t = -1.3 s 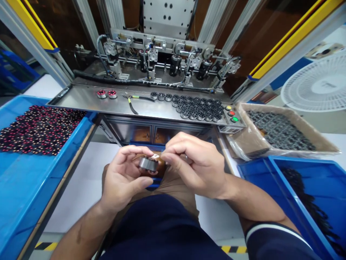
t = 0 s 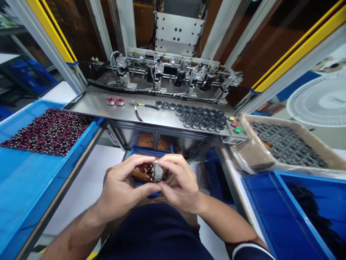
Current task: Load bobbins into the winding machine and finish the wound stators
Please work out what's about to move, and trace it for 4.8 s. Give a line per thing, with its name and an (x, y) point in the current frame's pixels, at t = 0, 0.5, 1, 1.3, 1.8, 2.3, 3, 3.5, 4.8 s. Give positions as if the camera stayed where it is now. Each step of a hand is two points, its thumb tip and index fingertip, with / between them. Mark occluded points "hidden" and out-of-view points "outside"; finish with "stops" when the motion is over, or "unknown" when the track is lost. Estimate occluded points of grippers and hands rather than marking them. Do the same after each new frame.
copper-wound stator: (155, 173) (151, 171) (153, 176) (147, 191) (131, 182) (94, 168) (98, 171) (114, 165) (122, 167)
green-handled wire cutters: (139, 108) (139, 108) (139, 108) (139, 108) (139, 108) (139, 108) (141, 108) (151, 173) (148, 189)
left hand: (153, 185)/(151, 159) (152, 183)/(153, 161) (146, 183)/(155, 166) (142, 196)/(153, 184) (128, 189)/(133, 175) (98, 174)/(92, 159) (95, 172)/(94, 162) (117, 171)/(112, 155) (121, 170)/(120, 163)
right hand: (158, 179)/(158, 163) (164, 177)/(164, 181) (162, 185)/(166, 183) (172, 179)/(169, 180) (145, 184)/(146, 187) (128, 115)/(136, 103) (143, 112)/(144, 109) (150, 183)/(144, 164) (151, 201)/(136, 176)

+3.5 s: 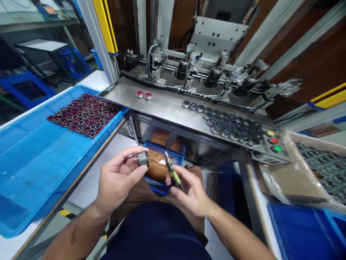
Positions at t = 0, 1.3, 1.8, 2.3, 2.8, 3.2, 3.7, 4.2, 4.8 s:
copper-wound stator: (143, 159) (152, 164) (153, 164) stops
green-handled wire cutters: (173, 174) (170, 190) (169, 189) (170, 189) (171, 185) (182, 184) (179, 195) (177, 192) (177, 190)
left hand: (146, 166)/(142, 148) (150, 166)/(152, 159) (151, 168)/(154, 161) (150, 172)/(154, 163) (152, 175)/(157, 166) (155, 173)/(154, 158) (151, 174)/(155, 158) (148, 179)/(151, 160) (148, 176)/(153, 158)
right hand: (173, 185)/(169, 164) (172, 204)/(162, 175) (171, 201)/(161, 173) (171, 199)/(165, 171) (172, 195)/(166, 169) (182, 196)/(174, 170) (187, 217)/(171, 180) (184, 211)/(168, 176) (180, 205)/(165, 187)

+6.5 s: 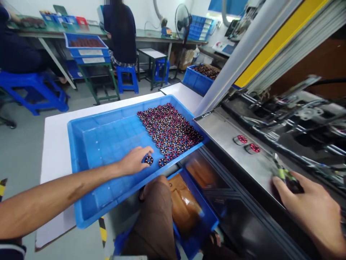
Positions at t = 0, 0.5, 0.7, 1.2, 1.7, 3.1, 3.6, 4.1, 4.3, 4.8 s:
copper-wound stator: (149, 160) (156, 156) (156, 156) hidden hidden hidden hidden hidden hidden hidden
green-handled wire cutters: (285, 176) (280, 173) (281, 173) (283, 174) (288, 182) (332, 220) stops
red-wound stator: (241, 140) (241, 140) (241, 140) (241, 140) (240, 142) hidden outside outside outside outside
left hand: (148, 165)/(153, 154) (155, 162)/(158, 148) (156, 165)/(158, 148) (171, 156)/(170, 137) (249, 152)/(249, 131) unknown
right hand: (274, 178)/(284, 172) (274, 178)/(283, 173) (275, 178)/(282, 172) (279, 180)/(283, 174) (276, 182)/(283, 181) unknown

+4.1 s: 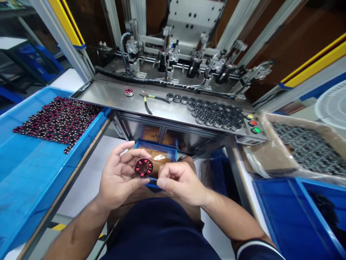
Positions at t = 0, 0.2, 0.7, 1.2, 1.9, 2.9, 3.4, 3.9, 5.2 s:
red-wound stator: (144, 168) (145, 166) (146, 166) (148, 177) (147, 174) (144, 177) (143, 179) (141, 178) (149, 173)
left hand: (151, 179)/(137, 143) (149, 177)/(136, 144) (148, 178)/(148, 155) (152, 183)/(145, 161) (150, 181)/(146, 163) (150, 185)/(146, 165) (149, 187)/(148, 167) (149, 187)/(146, 164) (149, 190)/(151, 160)
right hand: (156, 184)/(164, 186) (159, 185)/(165, 178) (162, 168)/(166, 174) (157, 177)/(160, 176) (158, 159)/(159, 167) (158, 180)/(159, 183) (157, 181)/(157, 177) (157, 191)/(158, 176) (164, 175)/(161, 178)

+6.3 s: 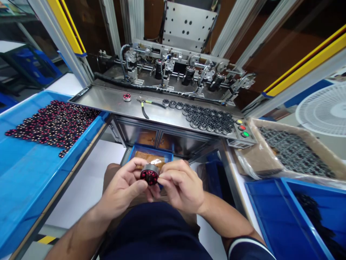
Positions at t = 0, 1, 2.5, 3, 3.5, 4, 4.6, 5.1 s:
red-wound stator: (150, 175) (147, 177) (151, 175) (144, 170) (146, 170) (150, 175) (149, 171) (148, 165)
left hand: (147, 183)/(151, 172) (151, 188)/(139, 166) (148, 180)/(151, 172) (130, 186)/(137, 156) (145, 186)/(147, 160) (146, 173)/(159, 176) (146, 171)/(162, 170) (146, 175)/(142, 156)
right hand: (161, 179)/(159, 181) (156, 170)/(158, 179) (157, 194)/(162, 162) (159, 171)/(157, 174) (164, 166)/(161, 172) (159, 171)/(159, 177) (162, 169)/(162, 171) (162, 159)/(161, 166)

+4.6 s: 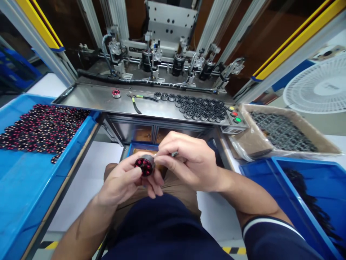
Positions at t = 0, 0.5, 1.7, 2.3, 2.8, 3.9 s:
red-wound stator: (145, 165) (143, 159) (148, 158) (147, 160) (146, 163) (108, 174)
left hand: (142, 165)/(158, 163) (142, 170)/(136, 151) (143, 175)/(135, 140) (149, 171)/(147, 150) (145, 173)/(151, 154) (111, 181)/(108, 165)
right hand: (157, 161)/(158, 163) (156, 152)/(156, 158) (152, 169)/(144, 162) (160, 166)/(160, 166) (169, 168)/(169, 158) (134, 144)/(136, 142)

